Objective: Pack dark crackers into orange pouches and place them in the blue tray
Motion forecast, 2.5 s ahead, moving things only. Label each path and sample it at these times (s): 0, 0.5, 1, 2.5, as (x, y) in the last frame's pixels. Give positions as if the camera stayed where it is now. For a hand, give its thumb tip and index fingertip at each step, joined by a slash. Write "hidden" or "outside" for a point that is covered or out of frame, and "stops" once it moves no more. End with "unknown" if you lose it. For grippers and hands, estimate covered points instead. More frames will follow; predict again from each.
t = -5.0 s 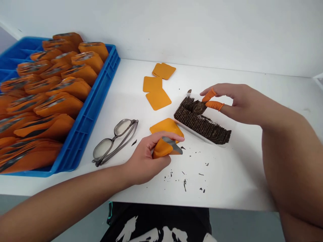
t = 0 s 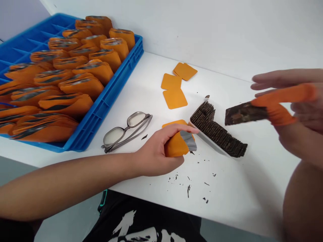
orange foil-lined pouch: (180, 144) (178, 145) (178, 150) (178, 153)
dark cracker: (246, 114) (227, 132) (204, 154) (189, 154)
left hand: (177, 159)/(197, 135) (180, 163)/(197, 129) (183, 165)/(201, 132) (179, 166)/(201, 150)

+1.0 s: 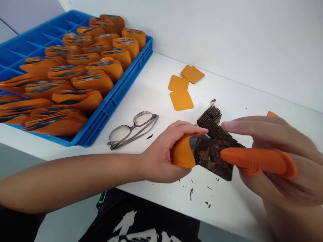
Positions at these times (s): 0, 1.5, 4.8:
dark cracker: (214, 157) (197, 156) hidden
left hand: (189, 168)/(211, 136) (185, 168)/(209, 154) (187, 224)/(198, 226)
right hand: (234, 145)/(221, 155) (220, 151)/(197, 144) outside

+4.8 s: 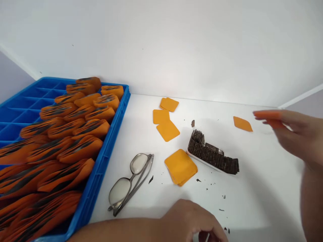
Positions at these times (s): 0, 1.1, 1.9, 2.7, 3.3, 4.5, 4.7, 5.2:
stack of flat orange pouches: (181, 167) (213, 153) (197, 168) (176, 143) (170, 145) stops
orange foil-lined pouch: hidden hidden hidden (252, 192) (212, 198) (205, 206) (200, 195) (204, 201)
left hand: outside (209, 220)/(219, 228) (195, 189)/(197, 193) (177, 159)/(171, 135) (203, 190)/(210, 189) (196, 196)/(210, 183) (195, 186)/(202, 175) (209, 206)/(206, 190)
right hand: (270, 119)/(259, 111) (204, 166)/(211, 150) (196, 187)/(199, 169) (252, 182)/(247, 180) (226, 196)/(225, 201) (210, 207)/(218, 214) (214, 201)/(211, 203) (206, 207)/(219, 215)

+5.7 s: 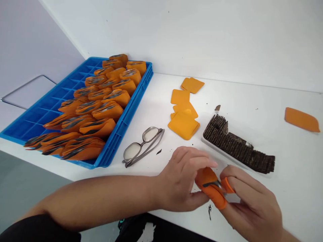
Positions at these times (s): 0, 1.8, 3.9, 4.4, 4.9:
orange foil-lined pouch: (208, 181) (196, 173) (199, 173) (199, 169) (201, 172)
dark cracker: hidden hidden (228, 188) (220, 186) (214, 184)
left hand: (215, 191)/(216, 167) (197, 179)/(208, 174) (202, 187)/(216, 168) (205, 187)/(213, 158) (207, 187)/(213, 160)

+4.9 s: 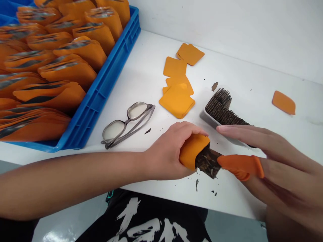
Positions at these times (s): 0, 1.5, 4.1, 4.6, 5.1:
orange foil-lined pouch: (193, 151) (195, 156) (94, 25) hidden hidden
left hand: (198, 164)/(208, 139) (194, 176)/(205, 141) unknown
right hand: (230, 156)/(230, 169) (213, 149)/(204, 145) (89, 21)/(100, 22) outside (294, 147)/(254, 161)

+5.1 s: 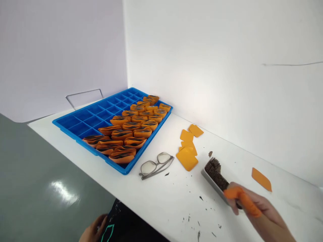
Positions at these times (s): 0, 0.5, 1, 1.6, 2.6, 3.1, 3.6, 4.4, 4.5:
left hand: (105, 217)/(111, 218) outside (223, 220)/(224, 211) (225, 223)/(225, 202) (215, 208)/(216, 202) (214, 205)/(218, 207) (218, 206)/(222, 207) (222, 217)/(220, 206) (223, 216)/(221, 207)
right hand: (240, 196)/(231, 206) outside (252, 237)/(227, 218) (252, 225)/(217, 209) (224, 214)/(220, 198) (216, 218)/(217, 202) (217, 214)/(217, 199) (218, 217)/(219, 211) (220, 217)/(220, 211)

